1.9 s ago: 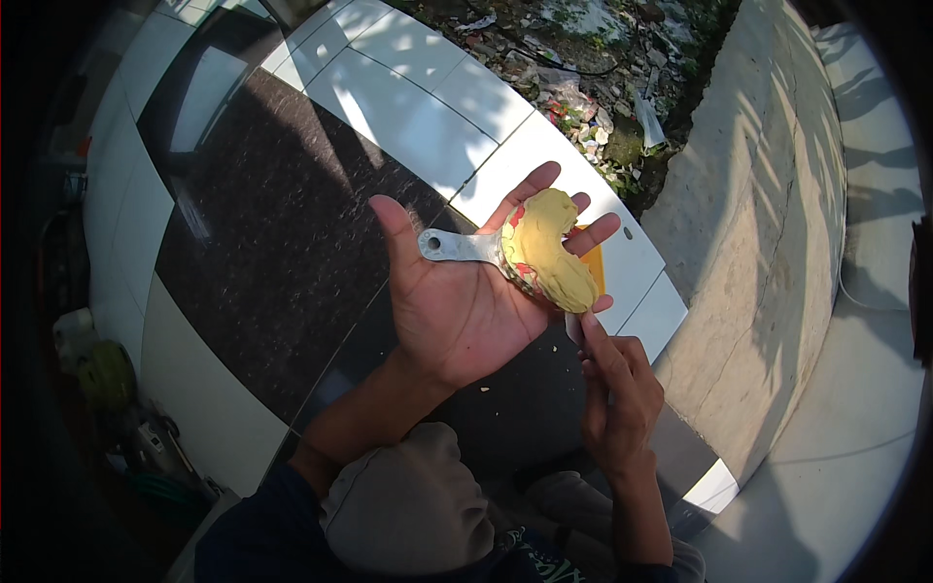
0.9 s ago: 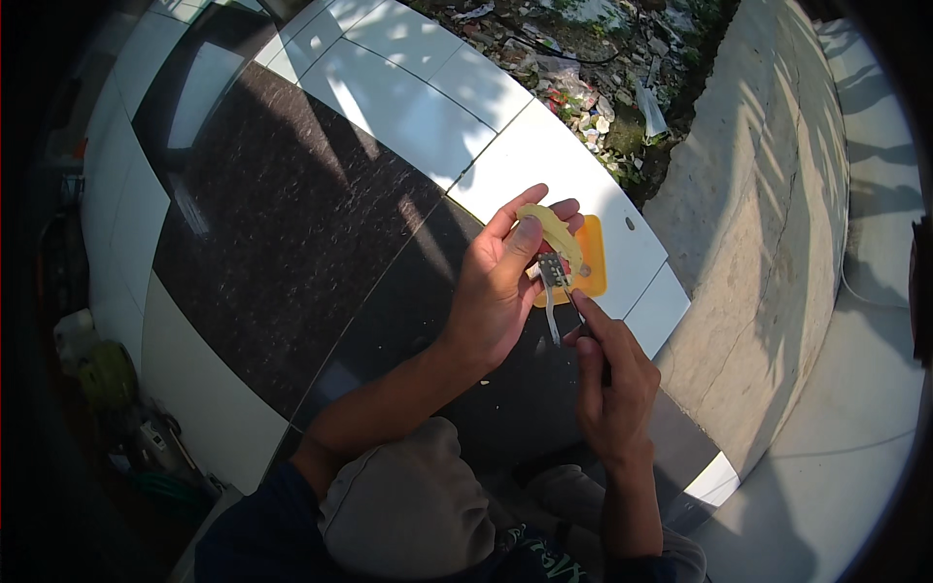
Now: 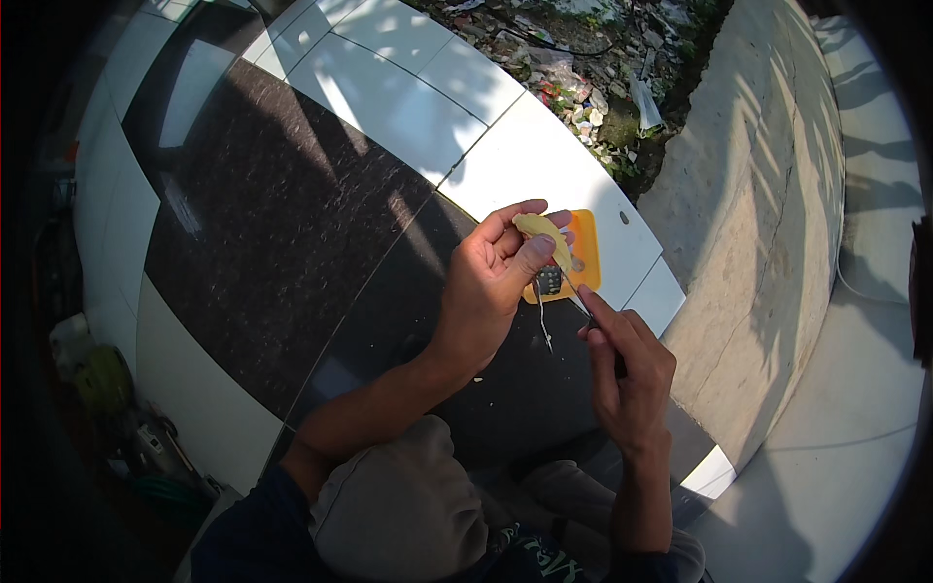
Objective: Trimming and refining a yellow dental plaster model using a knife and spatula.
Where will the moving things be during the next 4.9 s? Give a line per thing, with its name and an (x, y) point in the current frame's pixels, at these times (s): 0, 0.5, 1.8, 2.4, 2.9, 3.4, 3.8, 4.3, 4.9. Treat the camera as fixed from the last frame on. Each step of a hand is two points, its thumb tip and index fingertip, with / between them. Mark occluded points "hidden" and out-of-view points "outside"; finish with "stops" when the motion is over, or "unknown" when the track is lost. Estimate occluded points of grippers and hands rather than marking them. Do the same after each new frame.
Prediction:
yellow dental plaster model in metal impression tray: (548, 248) (550, 263) (545, 261) (549, 267) (543, 266) (546, 260) (532, 272) stops
small knife with dark handle: (586, 313) (595, 318) (575, 330) (589, 325) (580, 315) (579, 314) (603, 319) (570, 341) (570, 338)
left hand: (549, 240)/(545, 208) (564, 291)/(562, 232) (566, 288)/(555, 220) (566, 291)/(556, 225) (562, 293)/(558, 230) (557, 283)/(559, 226) (516, 242)/(530, 216) (433, 213)/(539, 212) (500, 257)/(555, 217)
right hand: (593, 332)/(588, 288) (610, 340)/(595, 299) (585, 340)/(574, 301) (594, 348)/(589, 301) (590, 345)/(586, 297) (580, 335)/(580, 293) (608, 336)/(600, 301) (575, 358)/(570, 317) (578, 358)/(567, 309)

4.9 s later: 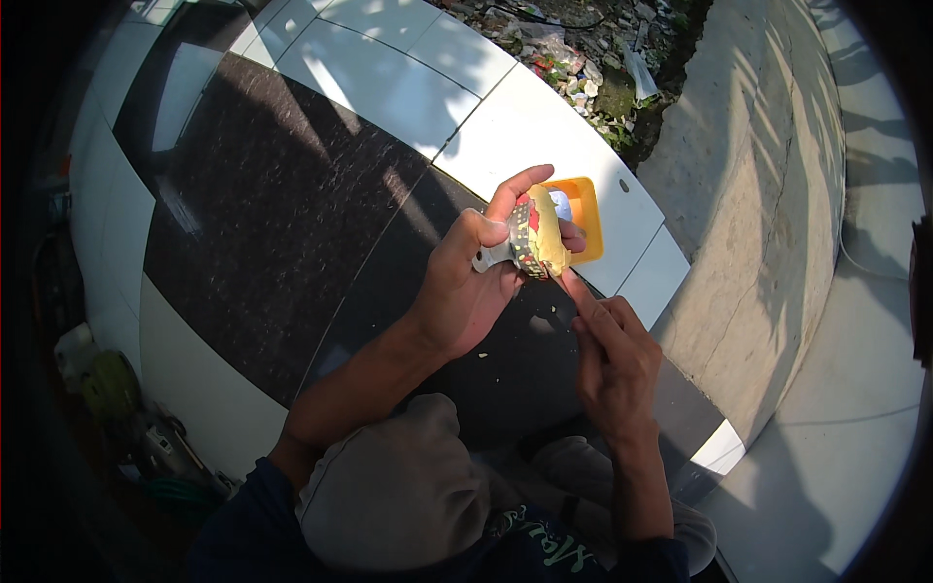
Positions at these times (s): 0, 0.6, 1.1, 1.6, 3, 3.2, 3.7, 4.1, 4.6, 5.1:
yellow dental plaster model in metal impression tray: (536, 233) (533, 224) (540, 223) (532, 227) (510, 214) (511, 215) (520, 227) (524, 223) stops
small knife with dark handle: (574, 303) (566, 294) (573, 297) (604, 324) (550, 267) (552, 255) (559, 254) (566, 291) (563, 278) (559, 273)
left hand: (496, 218)/(552, 180) (483, 212)/(533, 165) (502, 243)/(523, 167) (523, 198)/(524, 178) (487, 195)/(506, 189) (486, 195)/(504, 190) (499, 206)/(512, 204) (489, 200)/(527, 209) stops
right hand: (583, 324)/(570, 272) (565, 310)/(571, 260) (571, 318)/(572, 271) (599, 339)/(600, 293) (553, 286)/(551, 240) (567, 284)/(554, 240) (598, 286)/(574, 244) (564, 308)/(565, 261) (568, 299)/(568, 255) (560, 294)/(564, 247)

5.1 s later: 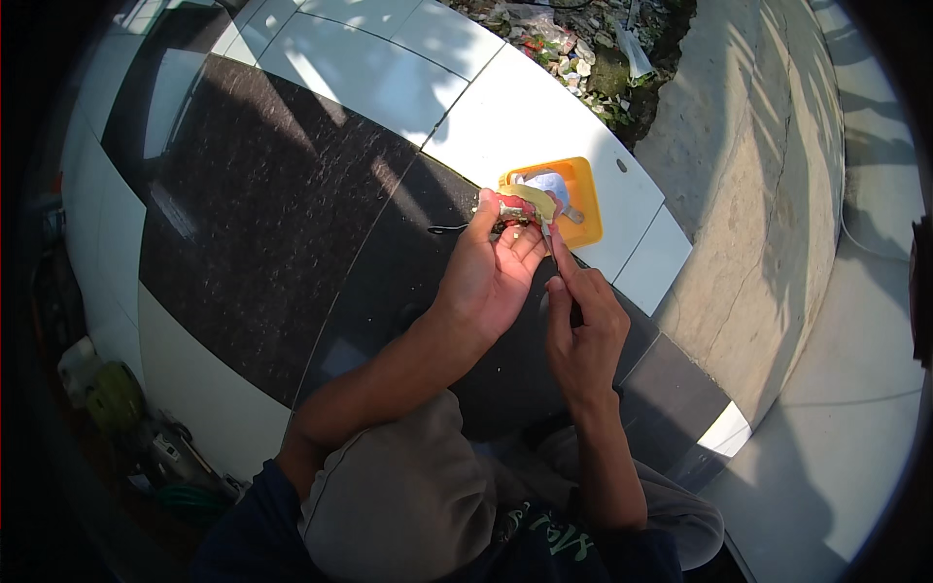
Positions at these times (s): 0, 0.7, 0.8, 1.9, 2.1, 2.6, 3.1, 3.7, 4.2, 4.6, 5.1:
yellow dental plaster model in metal impression tray: (520, 206) (522, 187) (524, 186) (512, 182) (516, 186) (533, 194) (514, 185) (510, 191) (514, 199) (521, 202) (519, 178)
small knife with dark handle: (554, 258) (556, 242) (556, 243) (561, 216) (561, 218) (588, 243) (573, 256) (561, 230) (564, 234) (569, 238) (592, 311)
left hand: (481, 190)/(521, 193) (485, 176)/(526, 174) (484, 176)/(525, 175) (484, 168)/(512, 168) (487, 170)/(514, 168) (484, 171)/(524, 168) (467, 165)/(494, 150) (460, 170)/(492, 153) (470, 174)/(496, 161) (478, 178)/(501, 164) (389, 157)/(505, 128)
right hand: (556, 280)/(559, 231) (550, 266)/(553, 220) (550, 264)/(554, 218) (604, 253)/(569, 206) (619, 257)/(573, 208) (617, 275)/(592, 236) (580, 276)/(573, 230) (583, 273)/(562, 216) (596, 275)/(567, 225) (605, 277)/(576, 228) (589, 327)/(591, 283)

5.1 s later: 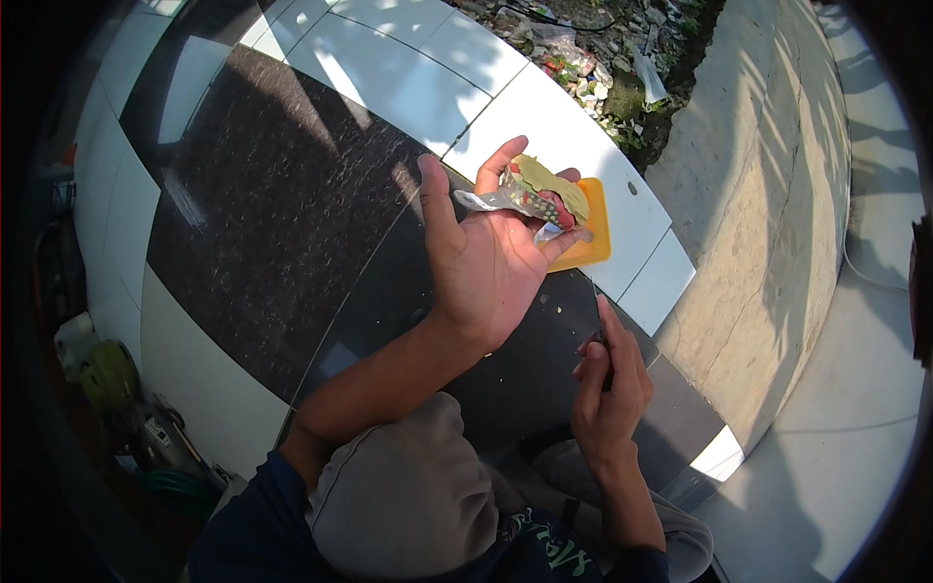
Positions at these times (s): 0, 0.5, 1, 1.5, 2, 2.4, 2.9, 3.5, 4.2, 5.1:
yellow dental plaster model in metal impression tray: (542, 194) (533, 204) (529, 203) (522, 201) (526, 202) (523, 200) (536, 207) (543, 202) (520, 204) (524, 206)
small knife with dark handle: (601, 325) (595, 270) (572, 267) (572, 254) (571, 262) (580, 266) (578, 251) (577, 272) (525, 346) (566, 286)
left hand: (423, 163)/(531, 146) (498, 216)/(517, 157) (507, 220)/(522, 160) (539, 217)/(517, 159) (531, 205)/(519, 171) (543, 221)/(496, 154) (569, 238)/(528, 164) (573, 237)/(519, 144) (430, 156)/(510, 150) (501, 189)/(507, 167)
right hand: (597, 340)/(601, 298) (609, 302)/(605, 257) (588, 297)/(575, 248) (588, 287)/(567, 233) (574, 285)/(574, 232) (591, 290)/(592, 240) (595, 286)/(585, 237) (581, 286)/(577, 245) (583, 390)/(560, 298) (568, 305)/(569, 256)

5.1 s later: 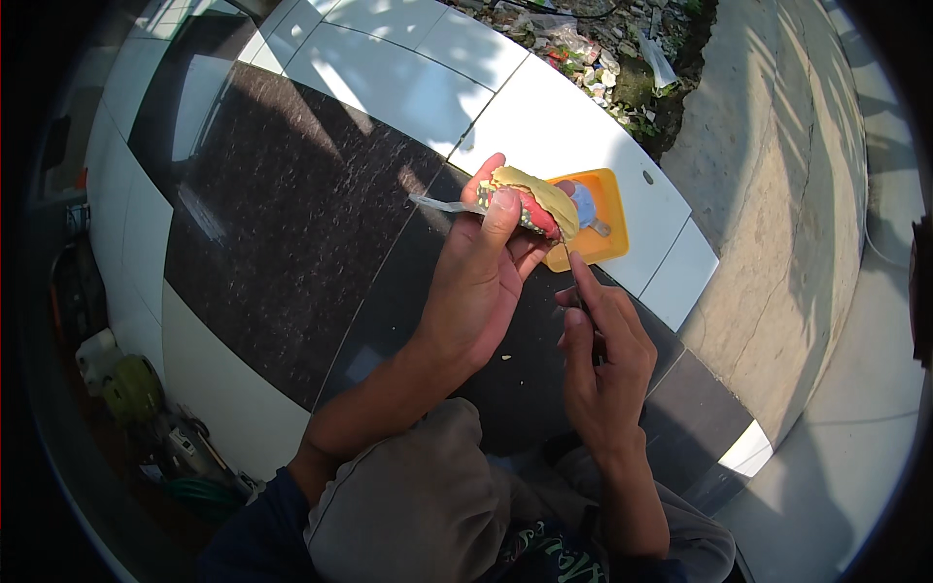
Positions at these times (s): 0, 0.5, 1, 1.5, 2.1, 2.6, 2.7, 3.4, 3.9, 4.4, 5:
yellow dental plaster model in metal impression tray: (528, 204) (523, 210) (531, 213) (541, 220) (534, 213) (538, 209) (537, 206) (526, 197) (548, 215) (548, 207) (547, 201)
small knife with dark handle: (576, 287) (574, 262) (578, 262) (600, 288) (574, 265) (583, 263) (583, 263) (610, 283) (600, 265) (590, 261) (603, 271)
left hand: (498, 187)/(508, 164) (513, 199)/(499, 161) (520, 205)/(508, 166) (434, 179)/(528, 157) (494, 212)/(509, 152) (502, 242)/(507, 151) (502, 241)/(507, 151) (535, 212)/(508, 150) (570, 250)/(546, 181) (569, 238)/(535, 173) (570, 246)/(540, 181)
right hand: (580, 307)/(578, 255) (602, 318)/(580, 255) (622, 321)/(591, 260) (622, 334)/(606, 277) (597, 305)/(584, 255) (591, 296)/(588, 242) (589, 294)/(588, 240) (610, 309)/(605, 259) (620, 292)/(602, 243) (587, 288)/(588, 239) (614, 296)/(605, 251)

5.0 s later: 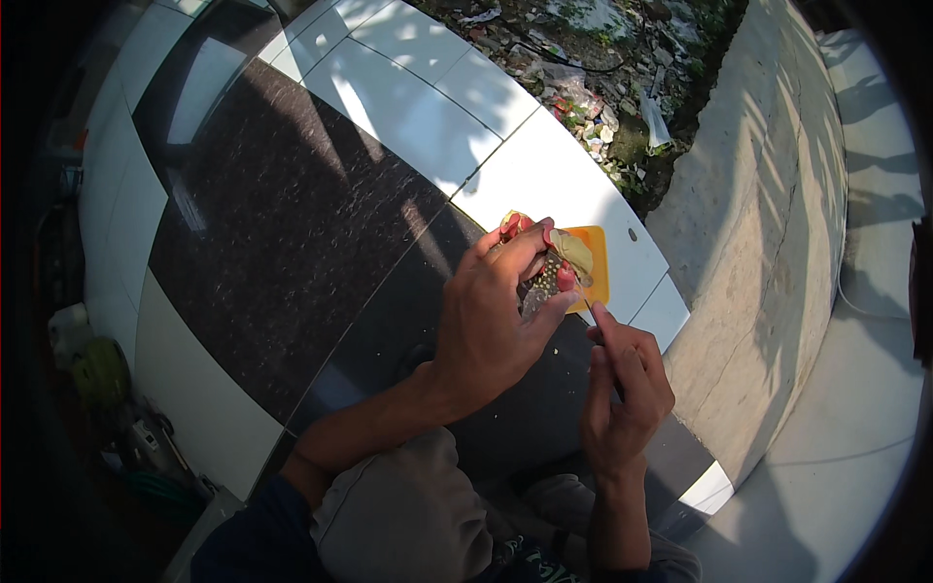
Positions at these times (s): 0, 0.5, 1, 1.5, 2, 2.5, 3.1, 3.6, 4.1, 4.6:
yellow dental plaster model in metal impression tray: (554, 258) (548, 251) (538, 251) (531, 242) (548, 270) (565, 285) (576, 283) (579, 284) (573, 337) (580, 338)
small knife with dark handle: (596, 324) (587, 306) (579, 278) (666, 318) (628, 305) (598, 335) (604, 338) (608, 342) (618, 351) (616, 345)
left hand: (570, 299)/(551, 239) (566, 285)/(550, 232) (554, 280)/(539, 230) (548, 269)/(544, 211) (554, 289)/(549, 218) (581, 308)/(555, 252) (587, 313)/(567, 268) (592, 314)/(572, 277) (567, 288)/(590, 279) (575, 310)/(594, 285)
right hand: (602, 345)/(601, 307) (583, 335)/(591, 290) (583, 320)/(585, 279) (615, 328)/(646, 269) (627, 321)/(631, 288) (599, 359)/(604, 318) (598, 356)/(605, 318) (604, 365)/(609, 328) (576, 382)/(615, 289) (566, 376)/(606, 287)

